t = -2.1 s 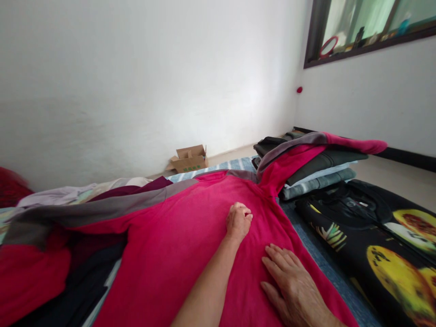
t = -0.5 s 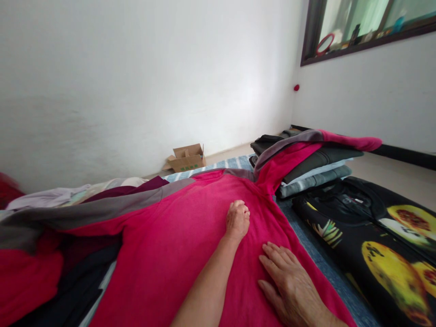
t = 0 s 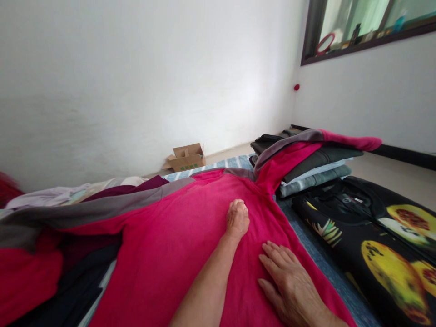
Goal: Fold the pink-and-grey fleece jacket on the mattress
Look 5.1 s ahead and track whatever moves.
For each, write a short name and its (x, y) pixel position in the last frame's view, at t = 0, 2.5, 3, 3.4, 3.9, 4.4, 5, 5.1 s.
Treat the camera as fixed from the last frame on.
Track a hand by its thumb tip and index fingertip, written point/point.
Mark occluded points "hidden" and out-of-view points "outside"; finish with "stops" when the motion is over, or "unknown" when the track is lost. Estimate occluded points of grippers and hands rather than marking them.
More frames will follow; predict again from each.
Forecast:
pink-and-grey fleece jacket: (195, 238) (195, 238) (195, 238) (195, 238) (206, 224) (214, 219) (219, 226) (216, 231)
left hand: (242, 209)/(247, 209) (228, 184)/(220, 180) (238, 179)/(235, 173) (242, 179)/(241, 176) (244, 181)/(242, 181) (274, 156)/(273, 144) (278, 130)/(282, 128) (259, 126)/(260, 126)

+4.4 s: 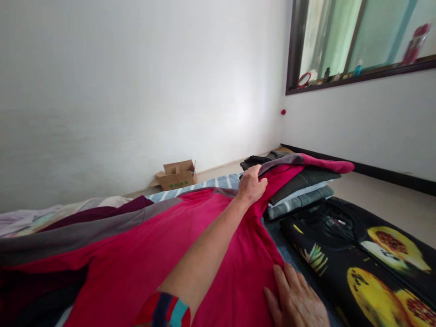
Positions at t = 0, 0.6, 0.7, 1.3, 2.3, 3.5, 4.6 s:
pink-and-grey fleece jacket: (192, 254) (197, 259) (194, 264) (169, 279) (161, 299) (148, 318) outside
left hand: (262, 179)/(261, 166) (265, 154)/(269, 153) (247, 151)/(248, 151) (147, 202)/(149, 200) (155, 215)/(149, 215) (236, 312)/(228, 300) outside
right hand: (274, 286)/(273, 269) (285, 282)/(283, 273) (288, 287)/(289, 287) outside outside outside outside/(223, 293)

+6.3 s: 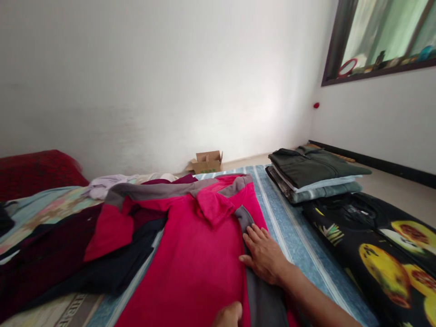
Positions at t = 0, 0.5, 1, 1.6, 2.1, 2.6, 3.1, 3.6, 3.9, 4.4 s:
pink-and-grey fleece jacket: (203, 243) (204, 234) (203, 226) (209, 217) (213, 214) (217, 210) (217, 210) (216, 211) (216, 211) (218, 208)
right hand: (239, 257)/(242, 235) (236, 259)/(240, 236) (243, 233)/(238, 223) (239, 230)/(239, 218) (239, 227)/(240, 217) (239, 228)/(240, 216) stops

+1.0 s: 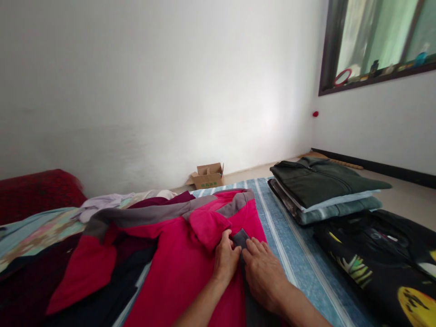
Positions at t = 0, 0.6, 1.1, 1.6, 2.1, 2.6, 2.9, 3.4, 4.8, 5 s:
pink-and-grey fleece jacket: (199, 256) (205, 246) (211, 240) (216, 235) (216, 235) (215, 235) (216, 235) (217, 233) (215, 241) (215, 241)
left hand: (236, 248)/(232, 232) (240, 195)/(240, 195) unknown
right hand: (245, 268)/(240, 253) (241, 261)/(241, 244) (241, 258)/(242, 243) (241, 259)/(242, 242) stops

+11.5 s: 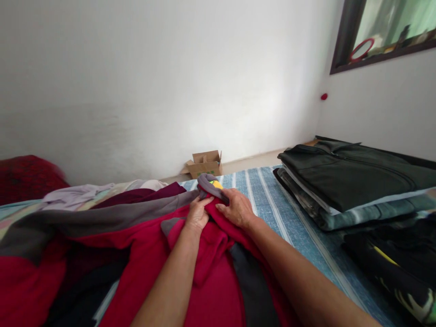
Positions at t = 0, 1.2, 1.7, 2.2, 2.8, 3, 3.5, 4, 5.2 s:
pink-and-grey fleece jacket: (194, 256) (194, 259) (196, 258) (198, 261) (197, 259) (198, 257) (199, 256) (199, 257) (203, 261)
left hand: (214, 197)/(211, 191) (222, 187)/(219, 189) (245, 183)/(242, 187) (251, 195)/(254, 191) (246, 190)/(241, 189) (248, 190)/(245, 187) (249, 185)/(249, 176) (251, 187)/(256, 184) (260, 192)/(259, 185)
right hand: (219, 204)/(221, 194) (234, 190)/(233, 190) (240, 194)/(243, 197) (255, 197)/(255, 196) (248, 208)/(249, 207) (248, 208)/(249, 207) (249, 208)/(248, 207) (248, 208)/(247, 205) (237, 234)/(238, 227)

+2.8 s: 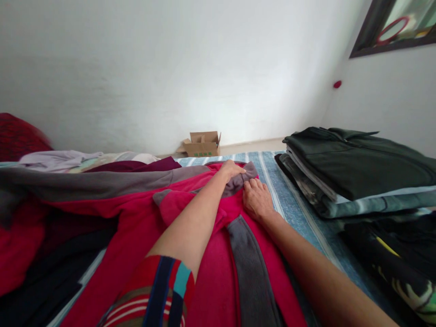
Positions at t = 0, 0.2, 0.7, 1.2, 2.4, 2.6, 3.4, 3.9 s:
pink-and-grey fleece jacket: (188, 234) (189, 233) (190, 232) (190, 233) (194, 237) (194, 237) (174, 296) outside
left hand: (244, 172)/(239, 171) (247, 173)/(244, 169) (248, 168)/(249, 159) (249, 170)/(255, 167) (259, 175)/(257, 169) (259, 175)/(258, 169) (221, 278)/(224, 255) outside
right hand: (245, 190)/(245, 189) (245, 190)/(245, 189) (246, 189)/(245, 189) (245, 189)/(244, 187) (232, 214)/(233, 207) (232, 215)/(233, 207) (245, 212)/(242, 211) (283, 289)/(269, 274)

